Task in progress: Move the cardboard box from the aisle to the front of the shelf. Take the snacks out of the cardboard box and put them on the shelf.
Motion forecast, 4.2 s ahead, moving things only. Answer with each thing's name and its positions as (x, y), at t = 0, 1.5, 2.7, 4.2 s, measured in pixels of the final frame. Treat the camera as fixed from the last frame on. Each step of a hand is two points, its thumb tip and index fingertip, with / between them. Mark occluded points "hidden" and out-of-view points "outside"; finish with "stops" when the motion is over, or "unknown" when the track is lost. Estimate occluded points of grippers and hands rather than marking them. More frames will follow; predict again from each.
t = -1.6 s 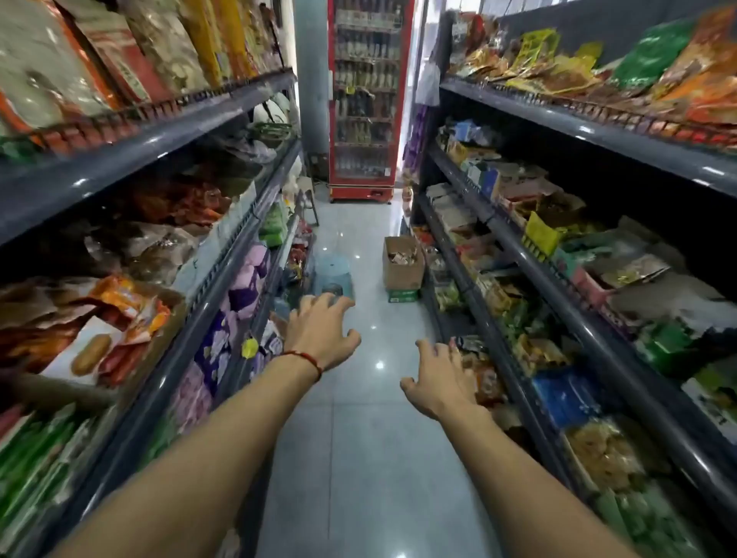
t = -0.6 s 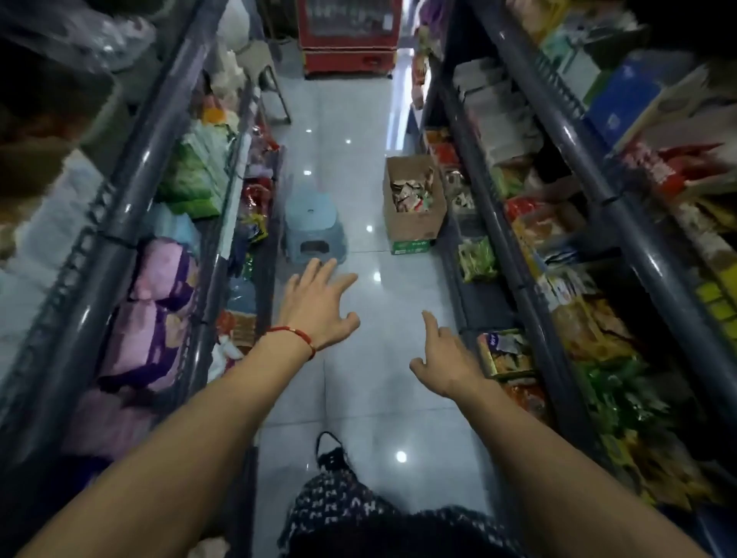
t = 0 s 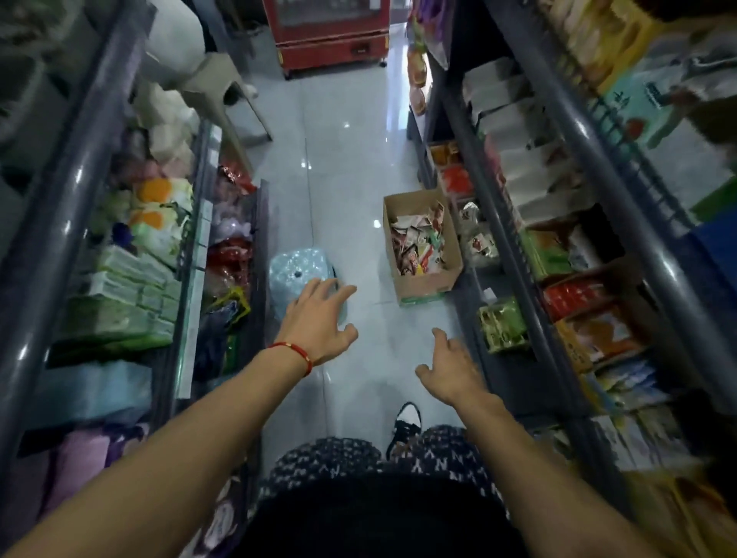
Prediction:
left hand: (353, 329)/(351, 289) (412, 143)/(443, 141) (418, 235)/(438, 237) (431, 220)/(451, 221)
right hand: (420, 366)/(436, 332) (430, 194)/(459, 208) (425, 241)/(434, 248) (445, 228)/(453, 221)

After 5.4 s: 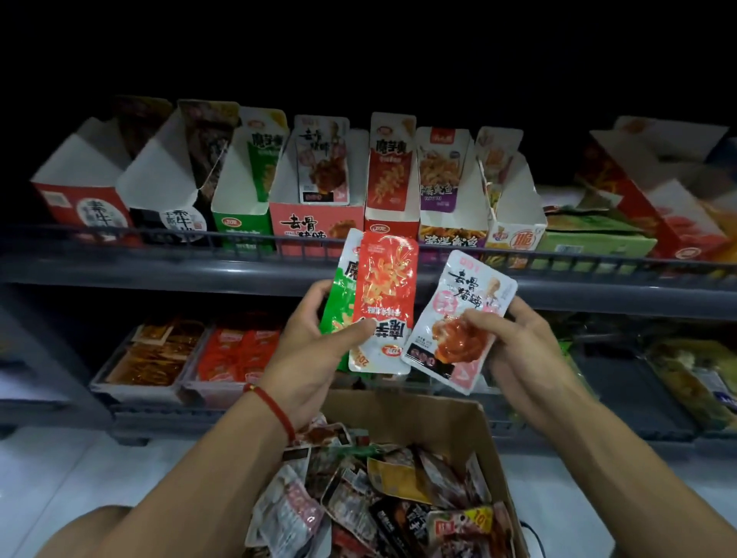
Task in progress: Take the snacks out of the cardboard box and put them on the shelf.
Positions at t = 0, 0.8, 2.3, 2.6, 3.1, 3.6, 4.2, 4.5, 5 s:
pink and white snack packet: (461, 321) (323, 133) (319, 160) stops
red konjac snack packet: (385, 303) (240, 227) (261, 212) (305, 230) (400, 108) (392, 163) (394, 162) (393, 162) (367, 165)
green konjac snack packet: (343, 299) (186, 220) (204, 221) (240, 236) (252, 243) (249, 239) (253, 237) (259, 239) (263, 233)
left hand: (376, 325)/(361, 289) (237, 242)/(197, 214) (261, 235)/(227, 213) (274, 235)/(252, 223) (280, 259)/(255, 237) (264, 246)/(251, 231) (268, 244)/(255, 228) (273, 247)/(260, 234) (274, 258)/(256, 232)
right hand: (465, 314)/(467, 291) (331, 108)/(341, 106) (287, 166)/(303, 180) (344, 245)/(348, 236) (441, 61)/(437, 62) (393, 122)/(385, 103) (392, 127)/(389, 118) (400, 118)/(399, 114) (338, 104)/(332, 92)

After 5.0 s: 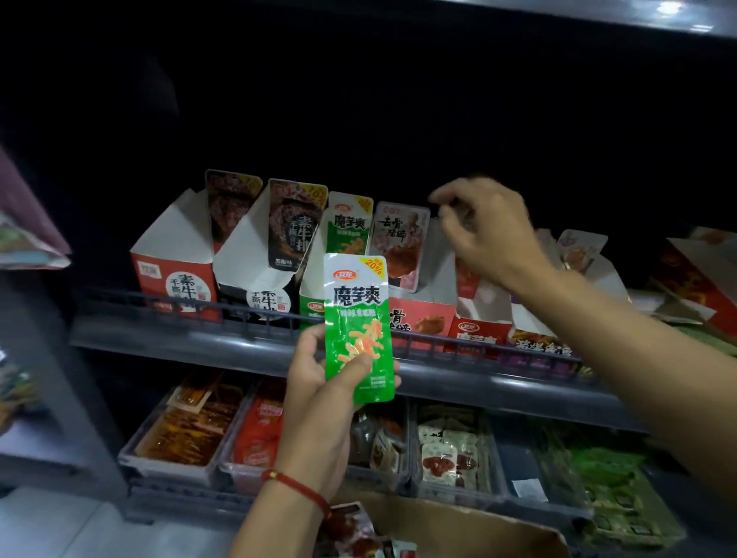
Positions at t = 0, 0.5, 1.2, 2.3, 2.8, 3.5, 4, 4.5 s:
green konjac snack packet: (358, 328) (337, 198) (350, 219) (345, 245) stops
black vegetarian steak packets: hidden hidden hidden hidden hidden outside outside (382, 541)
left hand: (370, 358)/(354, 327) (299, 332)/(274, 311) (265, 331)/(252, 315) (296, 363)/(286, 347) outside outside outside/(362, 537) (337, 547)/(333, 528)
right hand: (444, 206)/(436, 193) (356, 162)/(360, 150) (357, 177)/(366, 161) (337, 233)/(327, 216) outside outside outside/(379, 521) (418, 517)/(409, 501)

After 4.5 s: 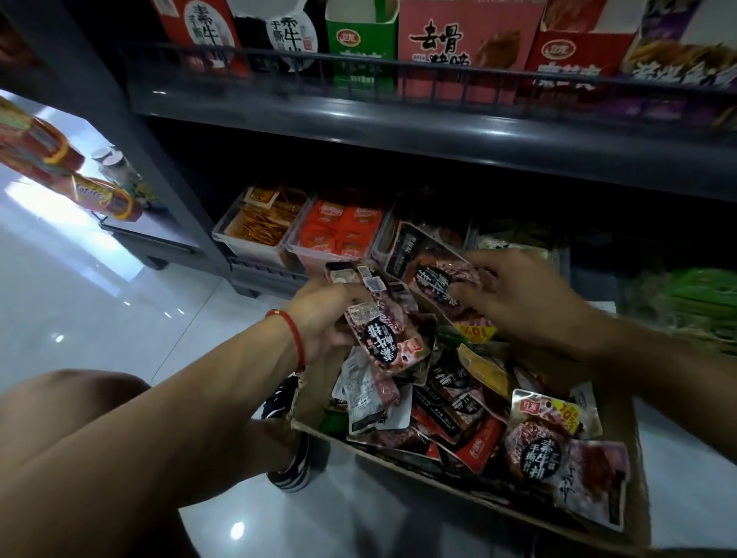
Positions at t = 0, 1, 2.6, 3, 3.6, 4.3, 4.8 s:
black vegetarian steak packets: (415, 301) (417, 272) outside outside outside outside outside
left hand: (373, 301)/(373, 290) (375, 273)/(372, 264) (151, 46)/(197, 62) (174, 57)/(212, 65) (184, 64)/(214, 67) (322, 161)/(326, 168) (395, 389)/(402, 342)
right hand: (450, 282)/(445, 271) (446, 253)/(436, 230) outside outside outside (314, 105)/(304, 111) (439, 423)/(406, 360)

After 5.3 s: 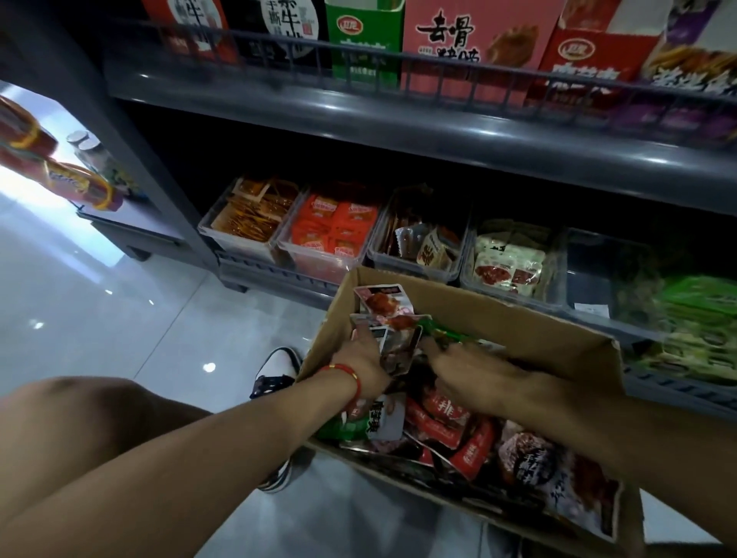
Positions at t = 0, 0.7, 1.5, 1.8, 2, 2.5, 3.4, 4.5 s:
black vegetarian steak packets: hidden (449, 342) (454, 333) (442, 331) (419, 319) (449, 278) (456, 245) outside
pink and white snack packet: hidden hidden (387, 274) (409, 289) (383, 279) (388, 330) (379, 267) (210, 87)
left hand: (387, 374)/(363, 324) (442, 303)/(421, 285) (423, 290)/(406, 258) (462, 311)/(433, 286) (426, 303)/(430, 301) (402, 281)/(401, 293) (426, 271)/(413, 211) (198, 43)/(174, 15)
right hand: (436, 373)/(426, 352) (489, 286)/(465, 267) (513, 269)/(498, 265) (477, 257)/(480, 233) (414, 391)/(413, 277) (468, 274)/(443, 282) (485, 231)/(482, 205) outside

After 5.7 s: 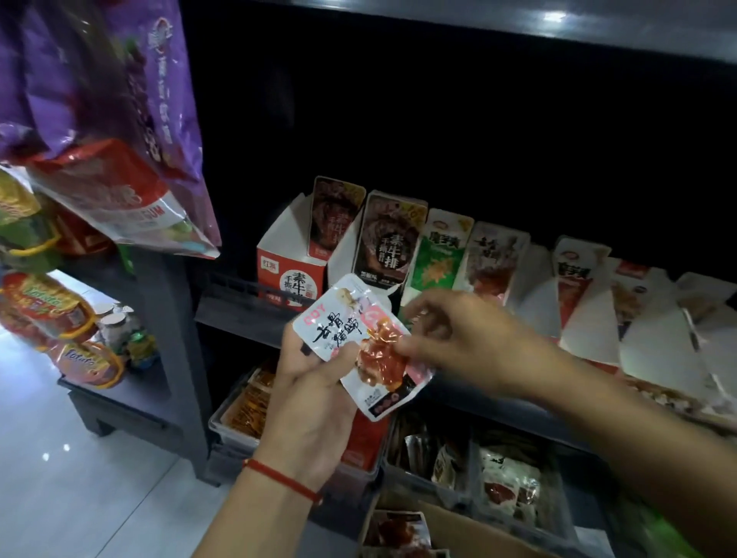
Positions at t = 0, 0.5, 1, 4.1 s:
pink and white snack packet: (363, 346) (487, 392) (526, 386) (506, 303)
left hand: (358, 345)/(341, 302) (485, 438)/(483, 395) (500, 426)/(493, 381) outside
right hand: (393, 347)/(399, 329) (505, 411)/(508, 381) (575, 359)/(570, 359) outside

